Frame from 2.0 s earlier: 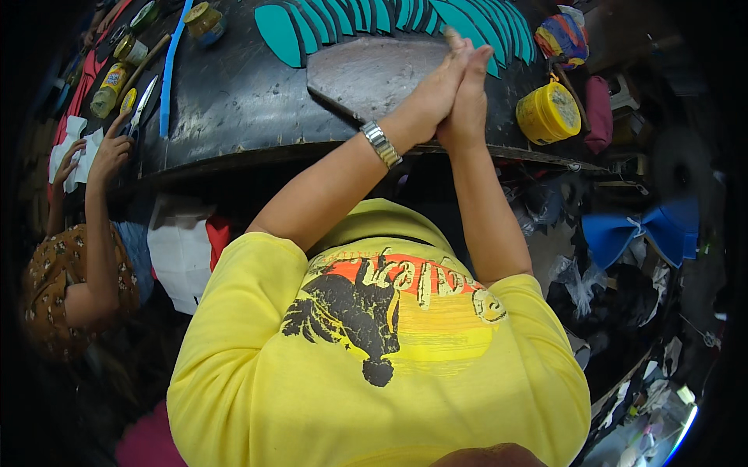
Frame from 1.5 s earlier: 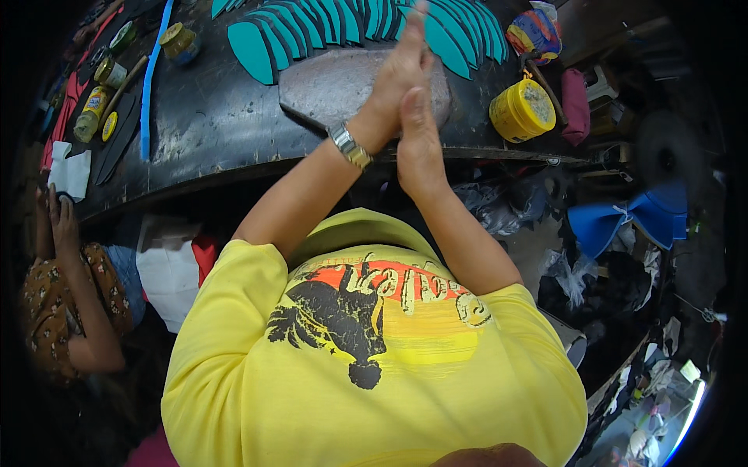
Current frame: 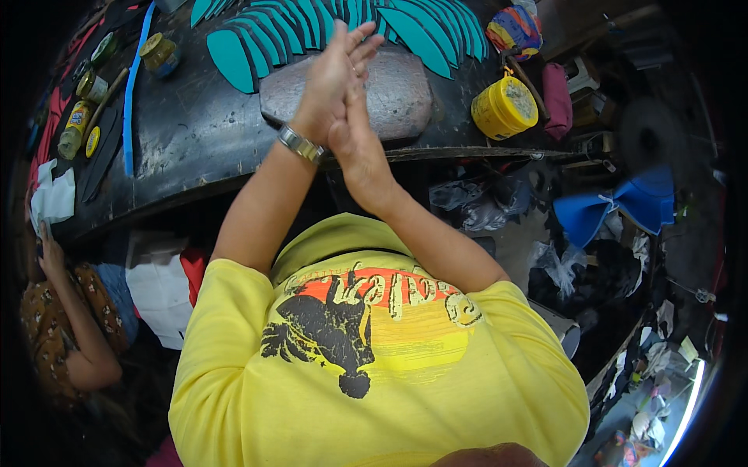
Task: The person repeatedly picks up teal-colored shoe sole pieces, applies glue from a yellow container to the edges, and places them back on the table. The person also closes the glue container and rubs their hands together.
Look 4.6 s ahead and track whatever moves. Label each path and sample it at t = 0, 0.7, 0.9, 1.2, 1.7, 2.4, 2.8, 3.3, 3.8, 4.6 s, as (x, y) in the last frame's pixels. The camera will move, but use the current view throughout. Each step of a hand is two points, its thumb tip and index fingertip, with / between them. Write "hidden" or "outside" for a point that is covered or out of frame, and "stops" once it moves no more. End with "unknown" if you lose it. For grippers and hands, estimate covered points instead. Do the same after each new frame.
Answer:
small lump of dried glue: hidden hidden hidden (369, 77) hidden hidden hidden (413, 117) (418, 102) (425, 79)
left hand: (344, 29)/(375, 29) (353, 56)/(367, 56) (340, 46)/(371, 48) (376, 88)/(384, 77) (391, 126)/(415, 114) (367, 99)/(388, 98) (362, 108)/(376, 112) (386, 112)/(398, 113) (395, 159)/(404, 106) (442, 188)/(428, 101)
right hand: (342, 126)/(355, 66) (326, 152)/(344, 94) (355, 138)/(357, 88) (355, 133)/(370, 79) (388, 130)/(375, 133) (414, 162)/(378, 116) (374, 165)/(372, 130) (425, 133)/(418, 111) (413, 105)/(419, 60) (452, 69)/(417, 38)

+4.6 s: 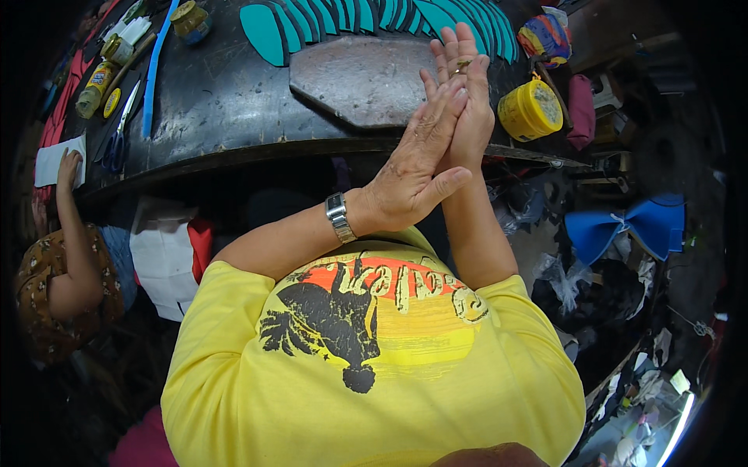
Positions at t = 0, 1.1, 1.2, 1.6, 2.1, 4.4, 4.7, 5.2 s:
yellow glue container: (529, 111) (529, 111) (529, 111) (529, 111) (529, 111) (529, 111) (529, 111) (550, 103)
orange-handled scissors: hidden hidden hidden hidden hidden (546, 91) (594, 90) (532, 100)
small lump of dried glue: (460, 68) (419, 97) hidden hidden hidden hidden hidden hidden
left hand: (468, 176)/(462, 89) (410, 113)/(417, 74) (403, 107)/(407, 79) (394, 115)/(375, 117) (379, 160)/(348, 161) (380, 161)/(379, 157) (369, 148)/(380, 138) (373, 176)/(373, 169)
right hand: (487, 62)/(454, 29) (396, 142)/(423, 65) (365, 164)/(406, 73) (377, 141)/(418, 75) (445, 105)/(462, 73) (553, 101)/(552, 86) (590, 109)/(594, 90) (536, 117)/(541, 98)

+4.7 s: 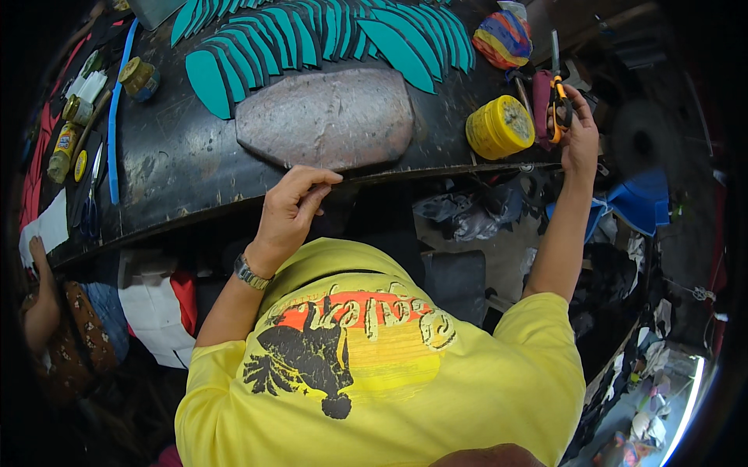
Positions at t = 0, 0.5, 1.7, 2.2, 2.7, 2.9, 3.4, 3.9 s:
yellow glue container: (500, 127) (511, 111) (519, 116) stops
orange-handled scissors: (557, 86) (492, 109) (473, 128) stops
left hand: (325, 192)/(335, 181) (332, 221)/(331, 213) (330, 106)/(350, 26) (288, 98)/(338, 58) (346, 171)/(370, 145) (336, 167)/(345, 141) (276, 148)/(293, 159) (336, 228)/(371, 170)
right hand: (555, 108)/(557, 87) (497, 127)/(502, 105) (324, 181)/(351, 57) (274, 230)/(293, 91) (369, 162)/(336, 171) (379, 163)/(332, 170) (388, 156)/(334, 143) (285, 289)/(260, 235)

